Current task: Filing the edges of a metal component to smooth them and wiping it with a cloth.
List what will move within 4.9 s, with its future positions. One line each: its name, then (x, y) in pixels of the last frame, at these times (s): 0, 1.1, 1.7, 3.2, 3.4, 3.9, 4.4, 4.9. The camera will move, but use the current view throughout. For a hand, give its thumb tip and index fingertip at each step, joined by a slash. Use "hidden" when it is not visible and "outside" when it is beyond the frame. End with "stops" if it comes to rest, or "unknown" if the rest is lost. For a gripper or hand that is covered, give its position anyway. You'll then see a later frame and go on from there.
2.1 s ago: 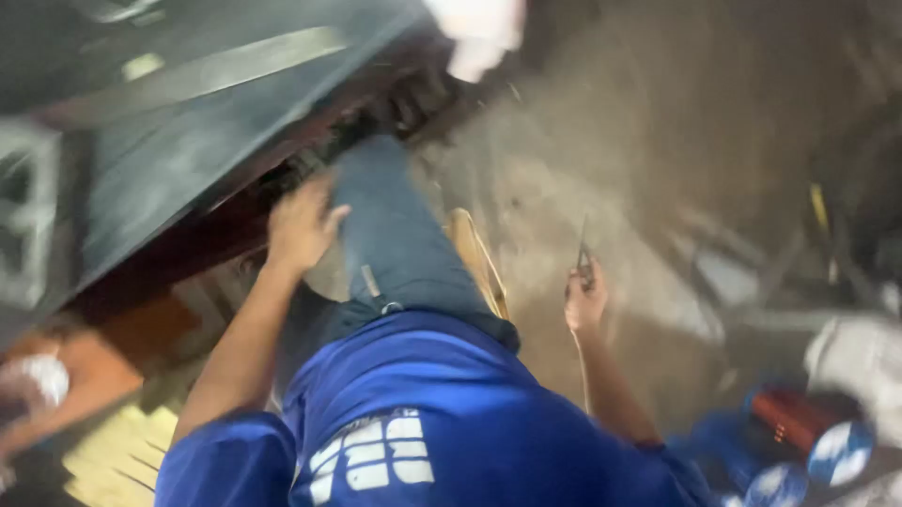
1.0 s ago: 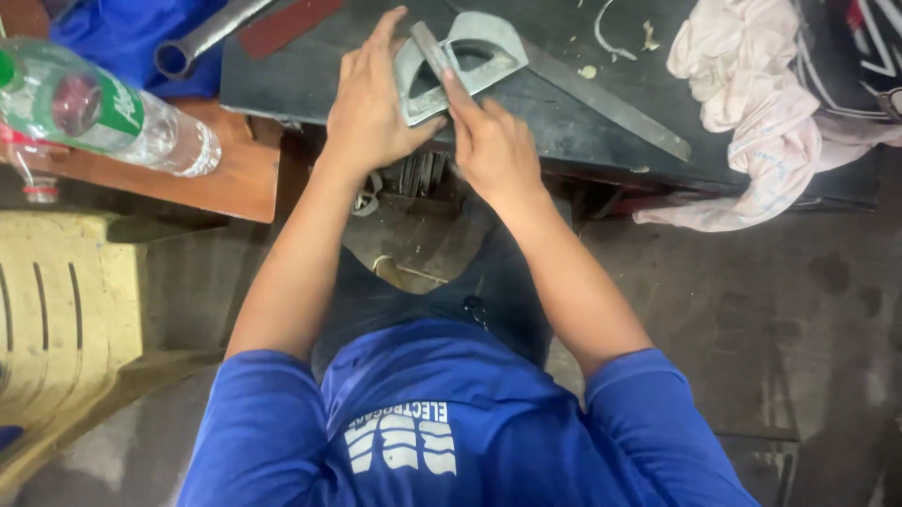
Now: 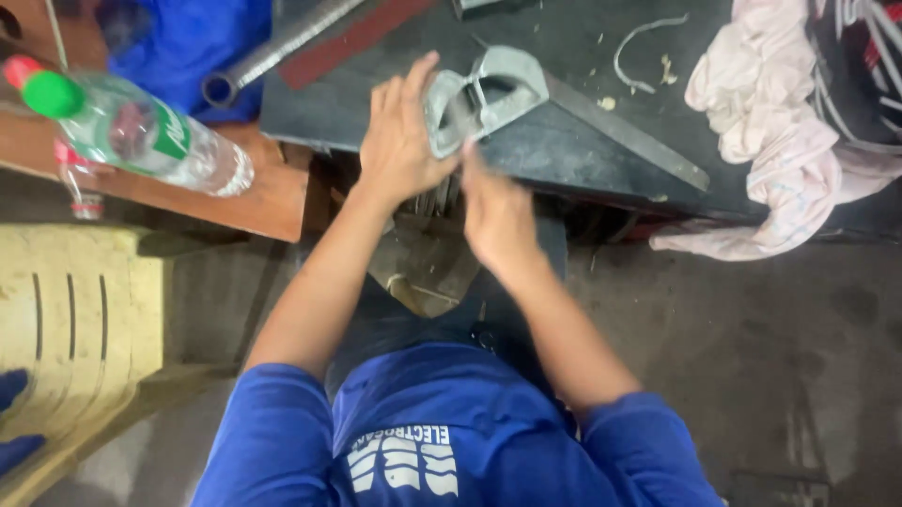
grey semicircular metal casting: (485, 99) (482, 107) (483, 108) (542, 132) (555, 128) (602, 126) (586, 128) (607, 100)
small hand file: (465, 130) (523, 128) (480, 122) (582, 126) (598, 123) (596, 125) (594, 127) (593, 112)
left hand: (476, 140)/(428, 63) (460, 158)/(445, 63) (455, 155)/(463, 84) (675, 47)/(613, 80) (656, 45)/(604, 68) (671, 78)/(644, 95) (669, 58)/(639, 81) (647, 58)/(648, 60)
right hand: (475, 184)/(471, 139) (561, 147)/(553, 112) (513, 145)/(479, 114) (592, 134)/(582, 147) (605, 152)/(586, 124) (597, 153)/(605, 172) (596, 153)/(585, 112) (576, 163)/(582, 122)

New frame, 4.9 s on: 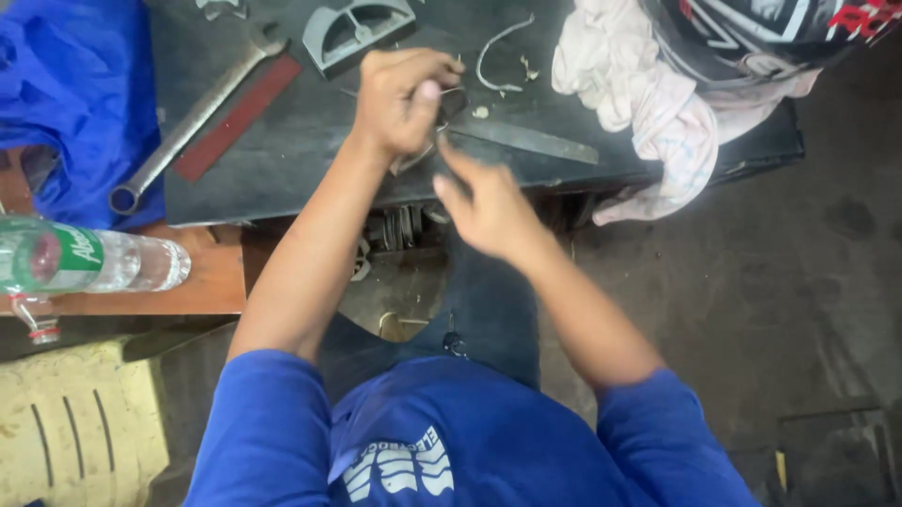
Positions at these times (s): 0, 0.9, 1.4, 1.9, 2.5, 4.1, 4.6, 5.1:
grey semicircular metal casting: (434, 120) hidden hidden (454, 112) (462, 126) hidden hidden (446, 139)
small hand file: (441, 130) (452, 109) (464, 106) (477, 101) (487, 106) (526, 88) (534, 75) (581, 199)
right hand: (435, 179)/(442, 139) (480, 151)/(460, 117) (490, 132)/(474, 116) (494, 151)/(478, 119) (513, 140)/(482, 104) (563, 123)/(527, 100) (561, 114)/(523, 79) (587, 215)/(573, 198)

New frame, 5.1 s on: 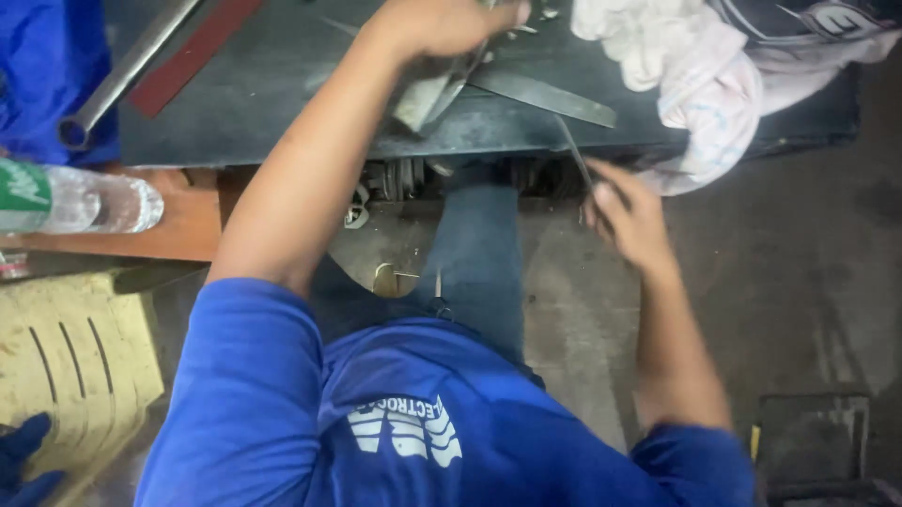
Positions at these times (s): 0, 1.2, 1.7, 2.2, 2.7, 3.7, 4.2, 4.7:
grey semicircular metal casting: (440, 85) (221, 64) (282, 105) (591, 66) (629, 61) (617, 50) (618, 83) (597, 106)
small hand file: (584, 172) (474, 211) (524, 28) stops
pale pink cloth: (691, 73) (691, 73) (699, 69) (626, 108) (667, 57) (696, 71) (709, 65) (670, 129)
left hand: (521, 14)/(495, 8) (217, 32)/(208, 37) (205, 61)/(192, 46) (575, 24)/(583, 1) (614, 24)/(631, 21) outside outside (607, 15)/(638, 11)
right hand: (591, 188)/(579, 165) (494, 228)/(493, 204) (703, 124)/(755, 108) (631, 124)/(649, 104) (605, 142)/(612, 121) (661, 164)/(663, 110) (625, 180)/(654, 128) (636, 229)/(631, 208)

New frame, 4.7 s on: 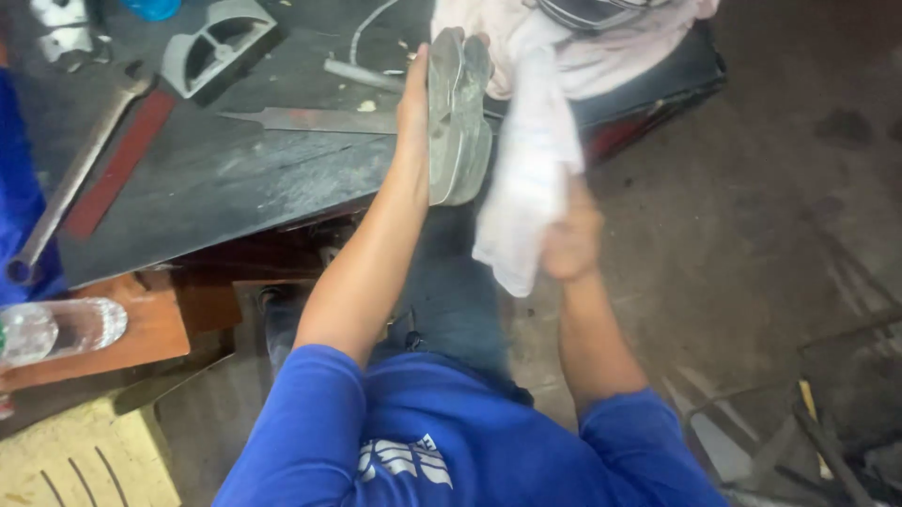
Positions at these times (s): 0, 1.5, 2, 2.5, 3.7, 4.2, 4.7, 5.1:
grey semicircular metal casting: (458, 120) (489, 170) (453, 97) (510, 118) (168, 297) (190, 316) (307, 273) (269, 241)
small hand file: (369, 77) (369, 77) (369, 77) (369, 77) (383, 83) (417, 193) (346, 250) (310, 227)
pale pink cloth: (538, 120) (529, 72) (532, 71) (603, 47) (491, 72) stops
left hand: (428, 45)/(462, 33) (470, 100)/(493, 74) (405, 8)/(456, 22) (459, 26)/(505, 41) (59, 240)/(112, 230) (100, 253)/(158, 258) (212, 246)/(277, 227) (246, 262)/(247, 226)
right hand: (538, 215)/(530, 198) (535, 99)/(507, 110) (523, 152)/(512, 141) (538, 29)/(540, 42) (436, 93)/(437, 80) (415, 228)/(432, 214) (335, 304)/(346, 282) (328, 272)/(324, 263)

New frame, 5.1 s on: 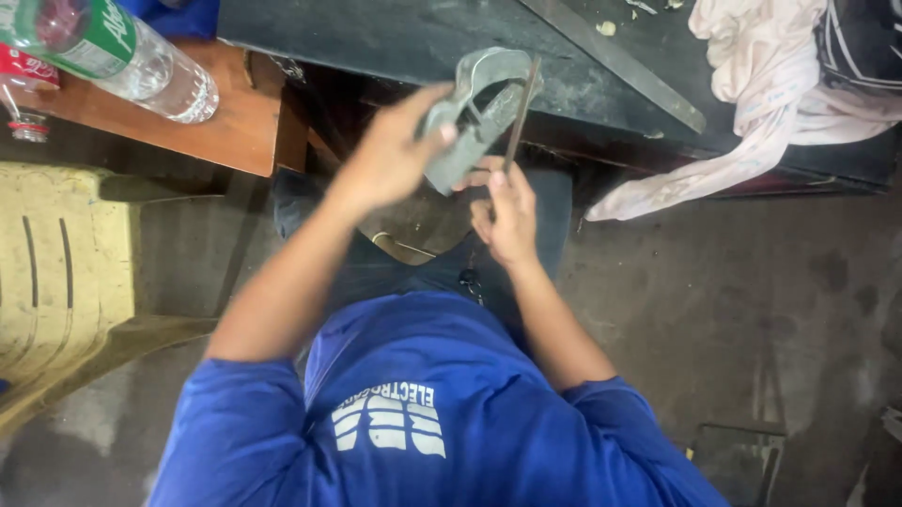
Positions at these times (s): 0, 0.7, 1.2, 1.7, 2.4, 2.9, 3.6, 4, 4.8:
grey semicircular metal casting: (476, 115) (470, 96) (466, 83) (468, 82) (471, 81) (476, 70) (474, 81) stops
small hand file: (519, 124) (543, 141) (509, 115) (515, 73) (512, 123) (520, 87) (518, 96) (550, 103) (507, 121)
right hand: (495, 177)/(481, 165) (551, 169)/(551, 139) (507, 161)/(524, 132) (512, 143)/(527, 113) (511, 156)/(526, 129) (516, 142)/(533, 111) (516, 137)/(530, 107) (536, 142)/(559, 109) (497, 158)/(505, 128)

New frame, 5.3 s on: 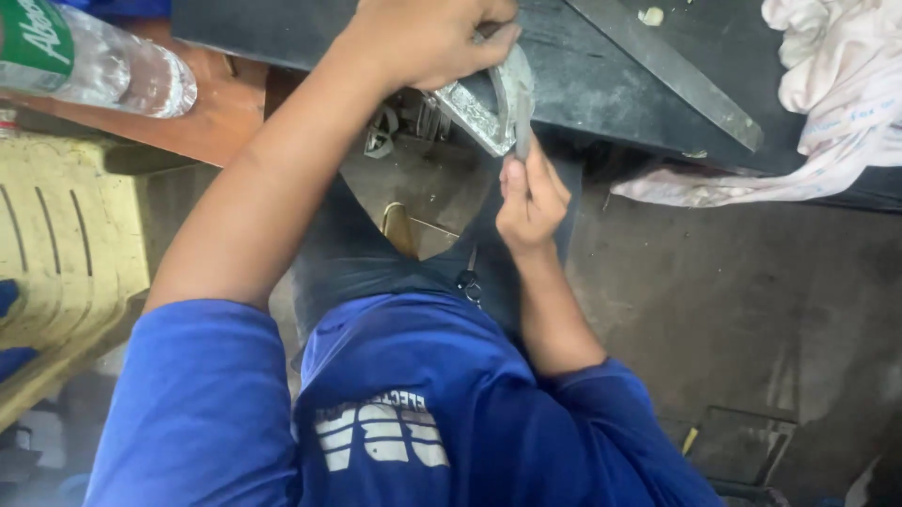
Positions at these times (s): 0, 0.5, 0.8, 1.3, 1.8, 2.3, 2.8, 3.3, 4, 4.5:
grey semicircular metal casting: (483, 92) (480, 81) (476, 83) (481, 85) (494, 71) (481, 86) (492, 69) (491, 81) (495, 75) (473, 68)
small hand file: (521, 134) (521, 111) (520, 110) (513, 148) (531, 129) (523, 118) (527, 132) (525, 147) (535, 199) (535, 190)
left hand: (510, 29)/(465, 44) (512, 29)/(471, 42) (505, 28)/(472, 44) (512, 32)/(471, 39) (524, 17)/(480, 30) (522, 26)/(484, 29) (525, 30)/(490, 27) (530, 22)/(491, 13) (533, 19)/(487, 14) (457, 15)/(402, 15)
right hand: (516, 165)/(526, 133) (523, 161)/(511, 170) (520, 152)/(511, 172) (506, 179)/(495, 185) (517, 163)/(505, 171) (514, 156)/(503, 174) (516, 178)/(504, 187) (518, 177)/(511, 180) (530, 220)/(526, 213) (538, 220)/(546, 181)

